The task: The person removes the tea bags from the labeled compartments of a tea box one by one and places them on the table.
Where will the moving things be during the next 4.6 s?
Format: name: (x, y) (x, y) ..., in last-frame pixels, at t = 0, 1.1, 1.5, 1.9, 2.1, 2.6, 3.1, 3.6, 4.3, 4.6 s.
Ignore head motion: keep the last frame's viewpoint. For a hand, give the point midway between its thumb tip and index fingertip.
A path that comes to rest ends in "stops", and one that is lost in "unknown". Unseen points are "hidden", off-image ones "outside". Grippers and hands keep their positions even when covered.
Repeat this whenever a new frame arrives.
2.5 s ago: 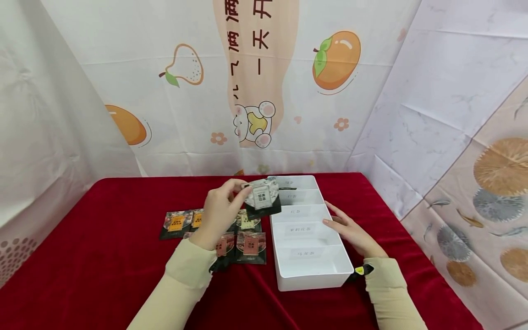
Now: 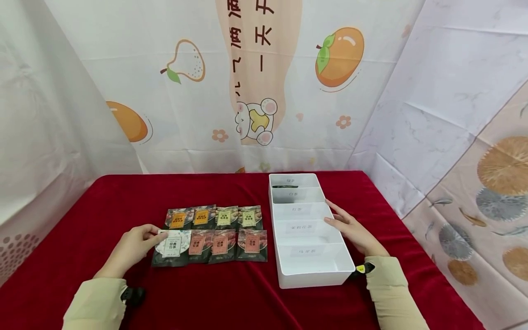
left hand: (159, 236) (160, 231) (176, 218) (195, 209) (205, 205) (232, 193) (261, 195) (274, 195) (282, 204) (281, 207)

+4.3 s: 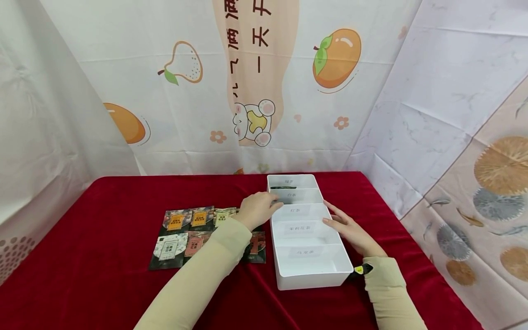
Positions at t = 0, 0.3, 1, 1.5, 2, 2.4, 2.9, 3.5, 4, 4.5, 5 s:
white and black tea bag: hidden hidden hidden hidden hidden hidden hidden (288, 199) (287, 192) (280, 191) (266, 211)
left hand: (280, 205) (279, 208) (277, 211) (277, 210) (274, 210) (275, 209) (275, 210) (280, 207) (276, 194) (268, 186) (256, 201)

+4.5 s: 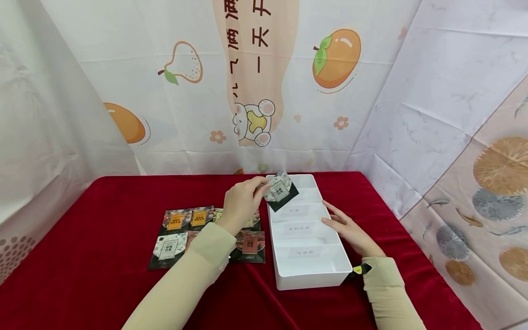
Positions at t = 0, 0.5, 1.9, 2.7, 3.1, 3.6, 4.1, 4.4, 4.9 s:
white and black tea bag: (280, 191) (266, 210) (250, 268) stops
left hand: (268, 186) (256, 201) (246, 255) (242, 259) (244, 253) (256, 229) (265, 203) (270, 191) (276, 185)

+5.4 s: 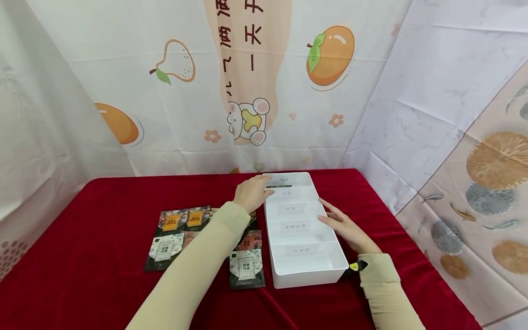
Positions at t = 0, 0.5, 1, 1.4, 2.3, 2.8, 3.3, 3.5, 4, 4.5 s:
green and black tea bag: (280, 186) (280, 186) (280, 185) (282, 183) (283, 174) (283, 176) (274, 190) (269, 195) (260, 211) (251, 226)
left hand: (271, 185) (271, 188) (272, 191) (271, 189) (272, 171) (268, 172) (258, 180) (253, 184) (244, 199) (235, 213)

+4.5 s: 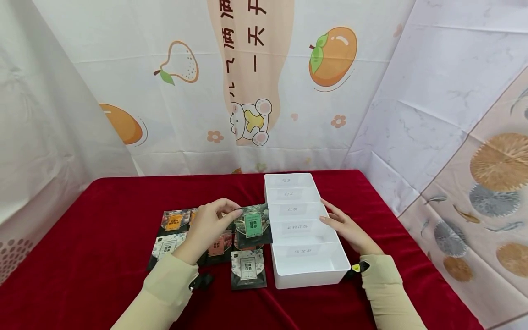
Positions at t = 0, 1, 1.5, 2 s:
green and black tea bag: (253, 226) (234, 259) (219, 272) hidden
left hand: (238, 213) (221, 244) (207, 255) unknown

